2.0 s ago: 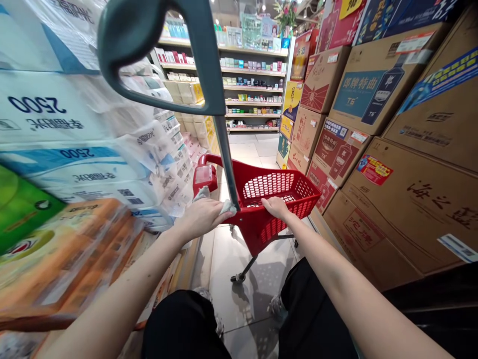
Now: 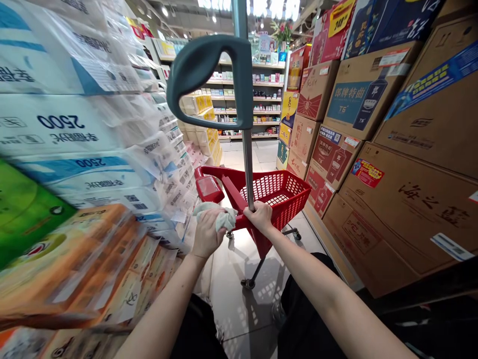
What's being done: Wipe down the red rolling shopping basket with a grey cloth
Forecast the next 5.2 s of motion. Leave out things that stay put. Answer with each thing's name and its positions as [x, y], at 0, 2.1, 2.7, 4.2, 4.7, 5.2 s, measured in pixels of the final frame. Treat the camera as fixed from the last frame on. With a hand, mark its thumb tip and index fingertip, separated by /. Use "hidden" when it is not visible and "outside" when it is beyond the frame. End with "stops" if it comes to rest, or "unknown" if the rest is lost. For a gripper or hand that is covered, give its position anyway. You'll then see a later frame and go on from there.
red rolling shopping basket: [260, 197] [245, 198] [243, 194] [252, 194] [253, 196] [248, 197]
grey cloth: [218, 215] hidden [227, 206] [222, 190] [230, 204] [217, 205]
right hand: [246, 208]/[252, 216] [270, 201]/[273, 209] [270, 197]/[274, 203] [268, 191]/[271, 185] [268, 183]/[276, 196] [272, 184]/[279, 197]

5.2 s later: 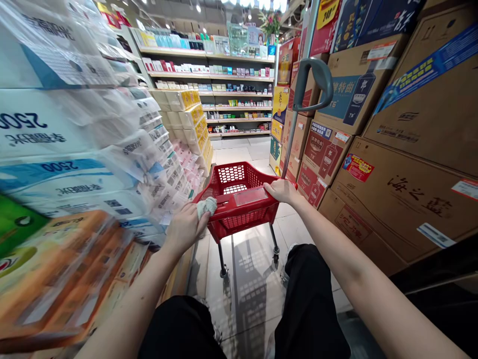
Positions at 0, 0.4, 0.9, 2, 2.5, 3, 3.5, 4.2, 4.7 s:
red rolling shopping basket: [239, 197] [238, 199] [237, 197] [231, 202] [227, 202] [227, 201] [225, 199] [224, 207] [226, 207]
grey cloth: [205, 207] [209, 228] [224, 227] [249, 220] [258, 205] [265, 187] [262, 181] [261, 218] [273, 224]
left hand: [208, 213]/[208, 211] [226, 204]/[216, 219] [224, 234]/[231, 219] [249, 224]/[253, 216] [261, 209]/[264, 207] [266, 190]/[268, 184] [264, 188]/[265, 187] [279, 227]/[274, 223] [275, 226]/[273, 212]
right hand: [263, 183]/[271, 196] [257, 181]/[265, 191] [270, 181]/[274, 190] [271, 179]/[274, 176] [270, 180]/[272, 174] [272, 180]/[272, 173] [275, 174]/[272, 170] stops

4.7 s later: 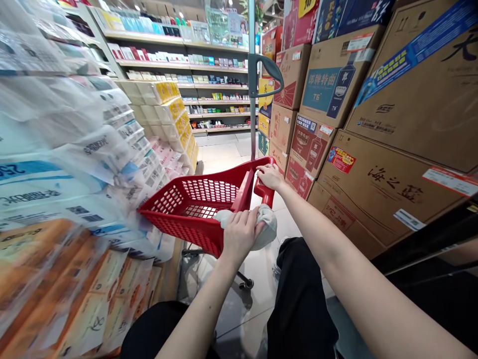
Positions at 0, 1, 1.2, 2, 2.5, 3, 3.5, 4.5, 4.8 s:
grey cloth: [258, 221] [218, 219] [212, 217] [213, 224] [225, 220] [232, 219] [236, 218] [234, 218] [204, 226]
left hand: [260, 223]/[257, 209] [217, 214]/[224, 210] [209, 213]/[216, 207] [217, 221]/[219, 211] [226, 216]/[230, 206] [238, 222]/[234, 207] [238, 216]/[238, 212] [236, 216]/[237, 213] [208, 223]/[212, 218]
right hand: [259, 171]/[257, 168] [253, 172]/[254, 167] [251, 171]/[253, 168] [254, 171]/[254, 169] [248, 190]/[250, 188] [253, 188]/[255, 187] [251, 193]/[257, 199] [256, 190]/[264, 196] [258, 189]/[265, 196]

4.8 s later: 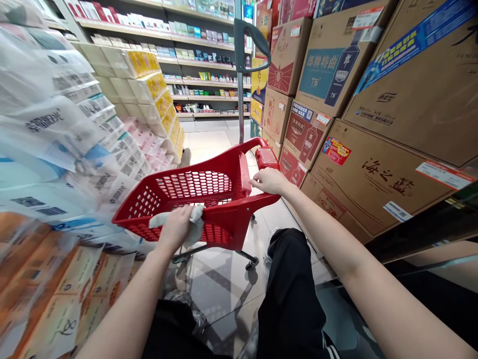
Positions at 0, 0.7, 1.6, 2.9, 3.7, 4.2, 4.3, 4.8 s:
red rolling shopping basket: [197, 199] [197, 198] [203, 201] [204, 199] [210, 197] [212, 196] [213, 197] [209, 196]
grey cloth: [190, 219] [225, 212] [176, 225] [171, 231] [200, 233] [196, 228] [210, 224] [186, 223]
left hand: [195, 216]/[199, 211] [228, 209]/[227, 207] [179, 224]/[183, 218] [169, 229]/[172, 226] [197, 229]/[201, 224] [197, 227]/[196, 223] [207, 220]/[207, 215] [188, 221]/[187, 213]
right hand: [251, 180]/[258, 187] [251, 182]/[259, 186] [247, 188]/[256, 192] [252, 181]/[259, 183] [240, 187]/[246, 192] [232, 196]/[240, 197] [232, 197]/[239, 198] [245, 196]/[252, 191]

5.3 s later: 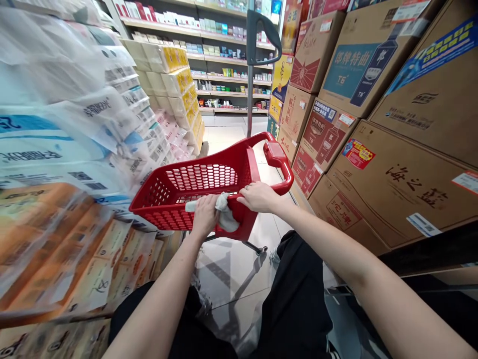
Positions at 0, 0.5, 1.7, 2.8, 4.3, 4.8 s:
red rolling shopping basket: [208, 191] [207, 193] [212, 187] [213, 184] [220, 181] [213, 192]
grey cloth: [223, 209] [218, 210] [203, 199] [219, 207] [224, 213] hidden
left hand: [221, 205]/[222, 199] [220, 207]/[219, 199] [208, 205]/[206, 190] [224, 217]/[226, 202] [230, 220]/[233, 213] unknown
right hand: [237, 199]/[245, 197] [256, 189]/[271, 193] [234, 199]/[251, 211] [234, 196]/[252, 212] [233, 191]/[253, 201] [230, 201]/[251, 205]

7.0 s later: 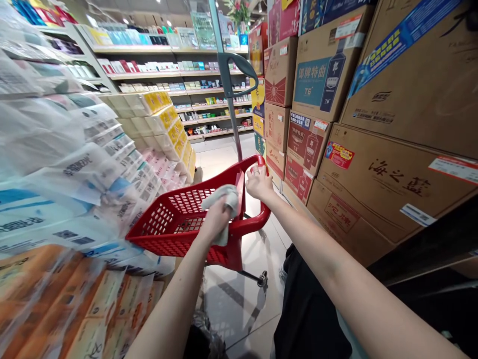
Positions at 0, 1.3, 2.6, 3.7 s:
red rolling shopping basket: [198, 217] [195, 204] [197, 216] [205, 216]
grey cloth: [225, 202] [240, 174] hidden hidden
left hand: [233, 209]/[237, 199] [249, 182]/[241, 169] unknown

